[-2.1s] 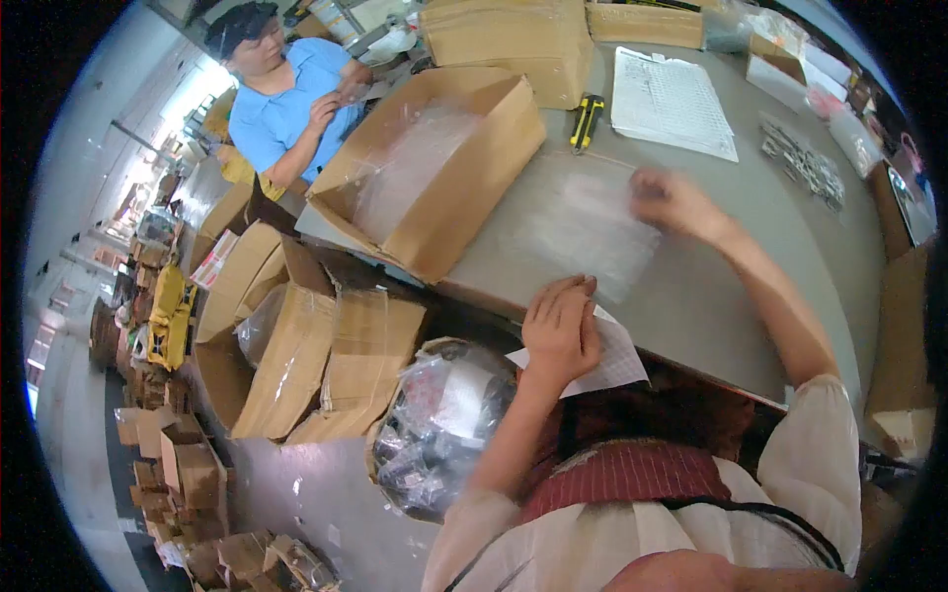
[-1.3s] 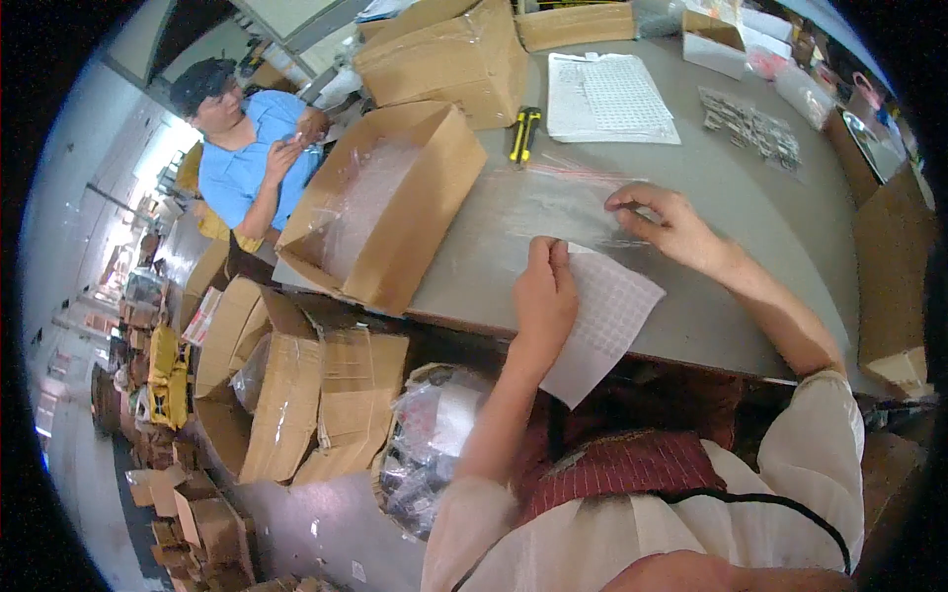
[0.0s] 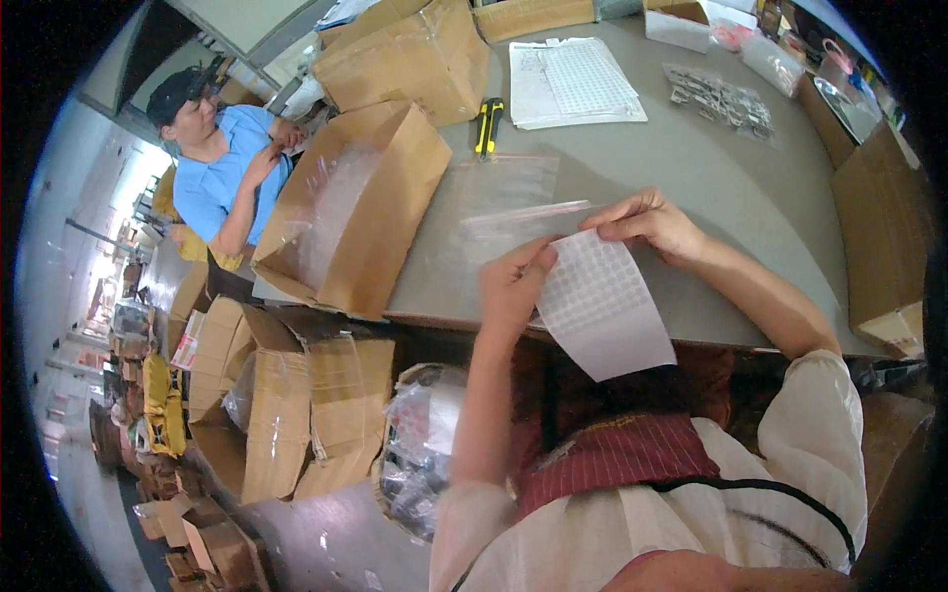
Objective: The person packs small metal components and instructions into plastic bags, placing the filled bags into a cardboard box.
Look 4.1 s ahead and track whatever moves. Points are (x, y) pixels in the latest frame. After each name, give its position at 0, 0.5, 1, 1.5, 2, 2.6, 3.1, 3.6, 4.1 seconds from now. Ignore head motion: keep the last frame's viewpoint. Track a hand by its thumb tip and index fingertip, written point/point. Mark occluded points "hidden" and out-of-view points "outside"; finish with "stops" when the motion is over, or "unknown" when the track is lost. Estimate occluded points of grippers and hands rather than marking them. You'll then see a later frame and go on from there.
white sticker sheet: (604, 305) (599, 321) (597, 329) (597, 328) (599, 333) (600, 329) (628, 336) stops
bunch of clear zip bags: (526, 241) (524, 228) (524, 228) (524, 228) (525, 223) (546, 223) (528, 228) (552, 231) (555, 233)
left hand: (551, 251)/(552, 239) (563, 260)/(562, 249) (563, 261)/(559, 248) (565, 258)/(560, 248) (585, 278)/(581, 266) (572, 277)/(570, 264) (605, 284)/(602, 269) (596, 279)/(596, 263) (590, 279)/(590, 266)
right hand: (601, 229)/(586, 228) (595, 245)/(579, 235) (583, 260)/(575, 242) (588, 255)/(579, 246) (569, 237)/(580, 226) (588, 225)/(597, 225) (554, 234)/(552, 221) (637, 270)/(636, 255) (637, 275)/(631, 260)

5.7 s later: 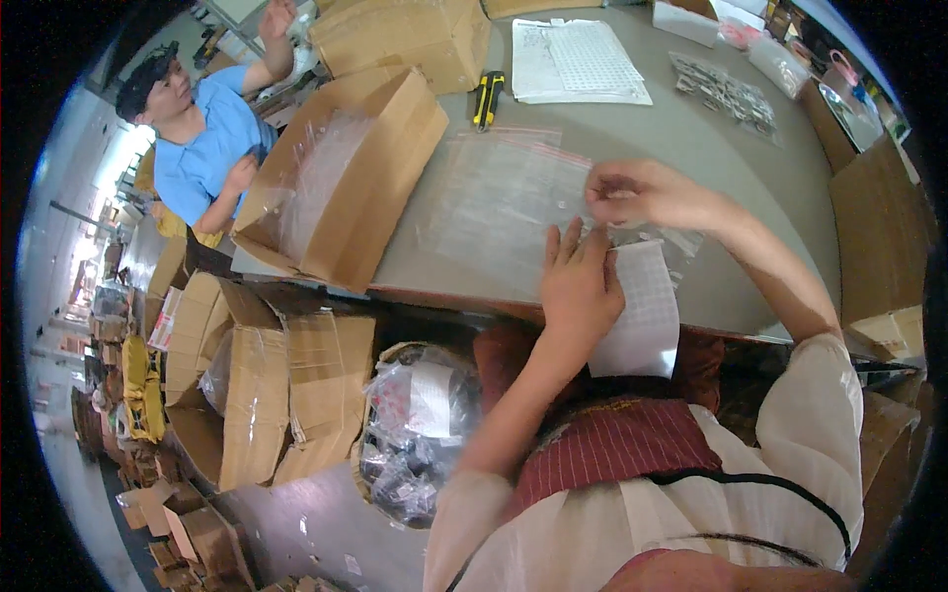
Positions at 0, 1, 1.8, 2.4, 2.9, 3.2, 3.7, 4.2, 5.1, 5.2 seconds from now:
white sticker sheet: (638, 311) (651, 326) (652, 313) (655, 312) (649, 317) (653, 313) (654, 311) (607, 309) (640, 307) (639, 306)
bunch of clear zip bags: (555, 207) (568, 204) (610, 212) (601, 210) (601, 210) (601, 210) (602, 207) (583, 191) (600, 190) (623, 199)
left hand: (602, 255)/(602, 237) (634, 262)/(632, 241) (623, 262)/(623, 247) (621, 261)/(623, 249) (626, 261)/(625, 252) (627, 262)/(629, 250) (621, 253)/(618, 236) (590, 234)/(588, 223) (619, 250)/(617, 237) (616, 252)/(616, 241)
right hand: (597, 216)/(599, 211) (524, 177)/(524, 169) (662, 220)/(663, 208) (679, 259)/(680, 243) (684, 257)/(683, 242) (686, 256)/(685, 239) (670, 226)/(668, 217) (619, 181)/(621, 176) (561, 118)/(553, 97) (606, 131)/(600, 113)

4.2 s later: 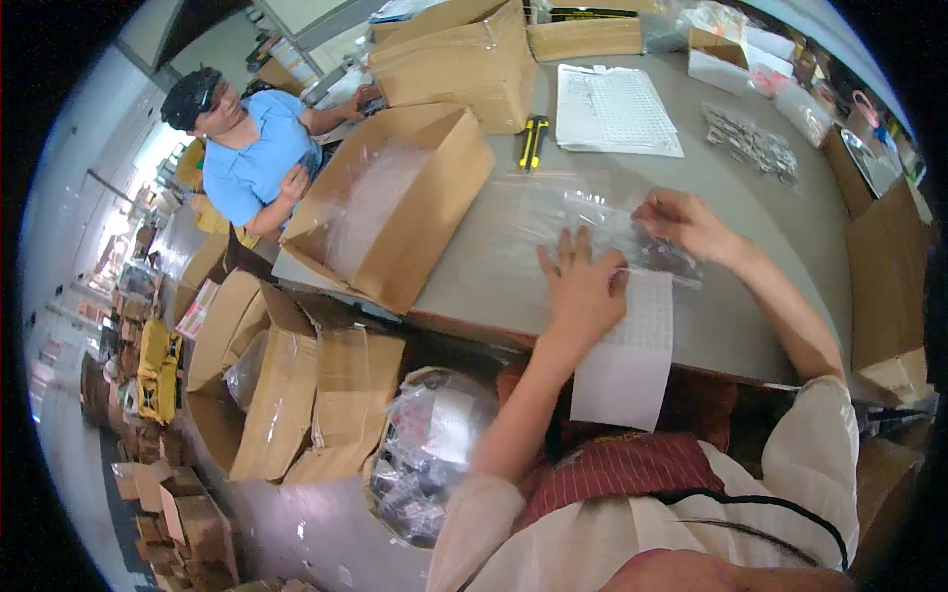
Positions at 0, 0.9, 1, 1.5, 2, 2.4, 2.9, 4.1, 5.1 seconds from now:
white sticker sheet: (628, 349) (659, 349) (658, 348) (666, 357) (663, 355) (664, 353) (662, 355) (658, 355) (609, 336)
bunch of clear zip bags: (615, 237) (631, 237) (651, 246) (648, 270) (643, 265) (643, 264) (641, 264) (665, 268) (619, 221)
left hand: (618, 278)/(617, 267) (643, 294)/(643, 282) (641, 296)/(641, 286) (652, 315)/(655, 307) (650, 312)/(652, 304) (651, 310)/(655, 297) (652, 308)/(655, 295) (639, 312)/(642, 302) (572, 286)/(569, 264)
right hand: (648, 230)/(650, 224) (599, 167)/(592, 146) (639, 182)/(634, 164) (701, 264)/(697, 253) (689, 278)/(697, 267) (693, 277)/(700, 270) (695, 267)/(699, 258) (726, 256)/(725, 239) (632, 195)/(629, 176)

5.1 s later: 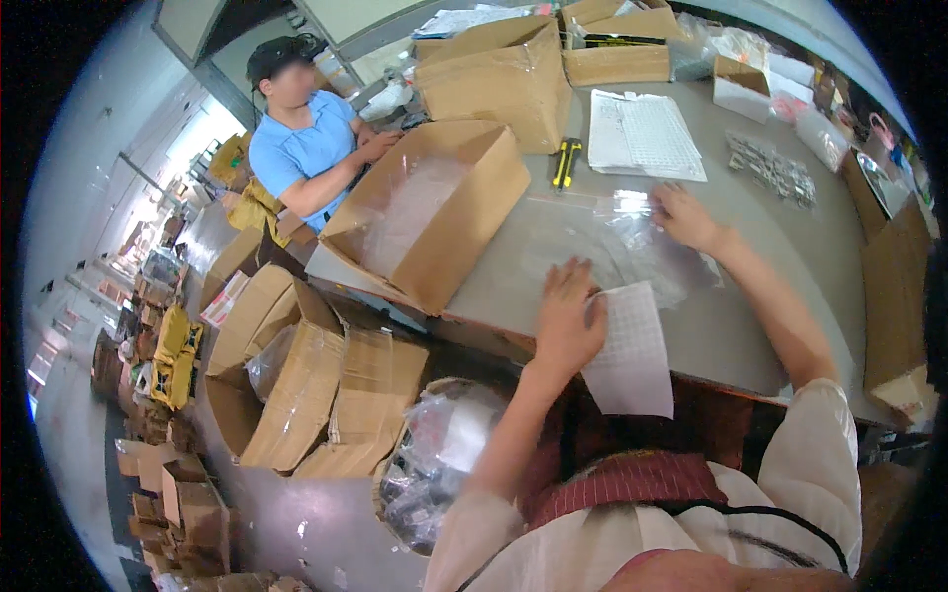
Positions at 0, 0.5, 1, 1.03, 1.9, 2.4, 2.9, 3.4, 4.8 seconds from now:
white sticker sheet: (630, 349) (611, 361) (610, 353) (607, 352) (581, 348) (656, 324) (681, 219) (676, 291) (696, 236)
bunch of clear zip bags: (644, 244) (636, 250) (759, 228) (783, 228) hidden hidden hidden hidden hidden
single clear zip bag: (551, 244) (551, 244) (544, 250) (544, 250) (530, 261) (607, 218) stops
left hand: (597, 300)/(595, 278) (595, 314)/(594, 305) (569, 300)/(569, 274) (566, 301)/(566, 274) (575, 293)/(572, 280) (655, 230)/(651, 241) (609, 181)/(628, 206) (655, 217)/(657, 207) (655, 226)/(657, 238)
right hand: (657, 218)/(655, 200) (632, 219)/(623, 198) (795, 232)/(792, 199) (818, 237)/(816, 202) unknown

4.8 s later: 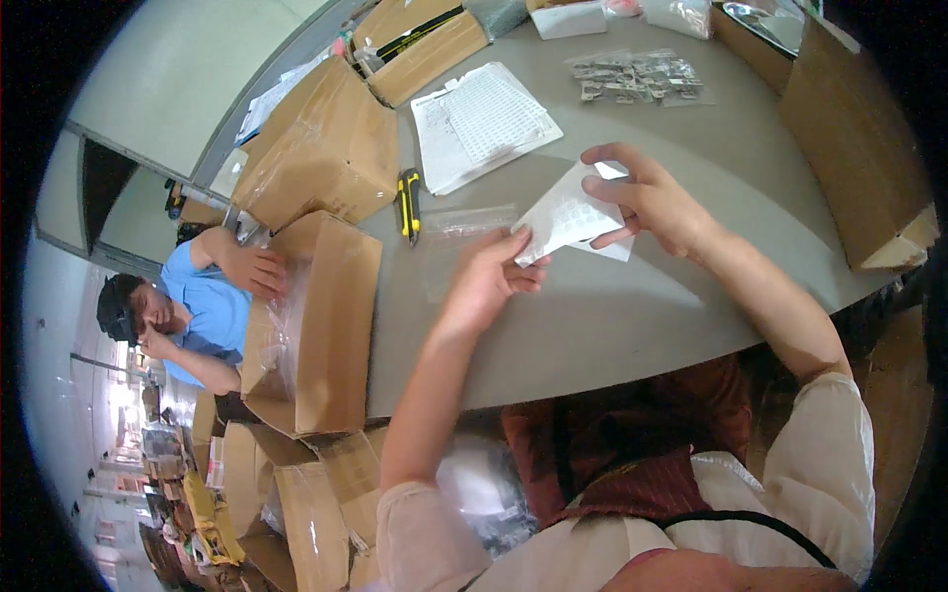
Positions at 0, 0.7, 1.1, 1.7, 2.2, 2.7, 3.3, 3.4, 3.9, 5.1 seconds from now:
white sticker sheet: (573, 215) (527, 214) (541, 247) (550, 256) (557, 263) (573, 260) (571, 259) (575, 259) (578, 248) (572, 244)
single clear zip bag: (467, 249) (467, 249) (467, 249) (467, 249) (467, 249) (459, 260) (474, 252) (475, 251) (485, 236) hidden
left hand: (521, 229)/(534, 235) (527, 237)/(529, 217) (554, 252)/(560, 242) (558, 261)/(565, 255) (565, 263)/(567, 252) (569, 254)/(565, 238) (581, 257)/(570, 254) (582, 257)/(572, 255) (583, 257)/(582, 242) (570, 285)/(573, 266)
right hand: (589, 186)/(583, 163) (597, 210)/(581, 173) (578, 237)/(565, 217) (579, 238)/(581, 232) (581, 229)/(581, 230) (469, 258)/(472, 249) (485, 216)/(483, 206) (488, 220)/(482, 211) (503, 197)/(504, 185) unknown

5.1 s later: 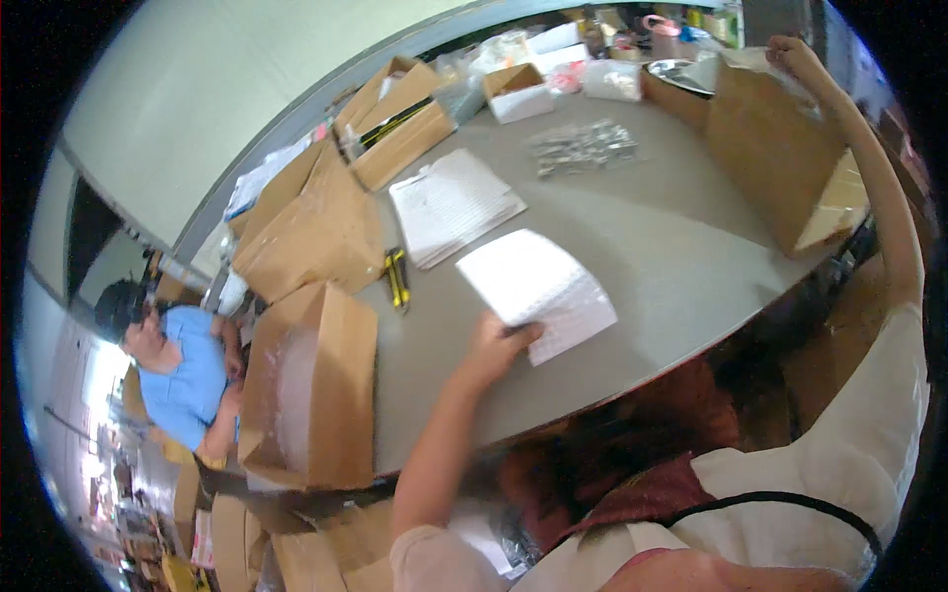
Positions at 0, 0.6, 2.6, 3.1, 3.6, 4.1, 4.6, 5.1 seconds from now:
white sticker sheet: (538, 292) (501, 288) (463, 291) stops
red-printed pack of plastic bags: (612, 80) (612, 80) (554, 294) (534, 273) (606, 271) (604, 275) (590, 279) (587, 272)
left hand: (540, 331)/(540, 317) (485, 314)/(487, 299) (525, 311)/(514, 276) (480, 292)/(478, 269) (549, 317)/(554, 324) (555, 315)/(570, 333) (546, 314)/(554, 324) (559, 320)/(562, 336)
right hand: (773, 58)/(764, 51) (702, 34)/(679, 15) (572, 234)/(565, 225) (587, 222)/(582, 225) (567, 305)/(570, 299) (568, 329)/(581, 317) (564, 314)/(578, 310) (616, 237)/(614, 228)

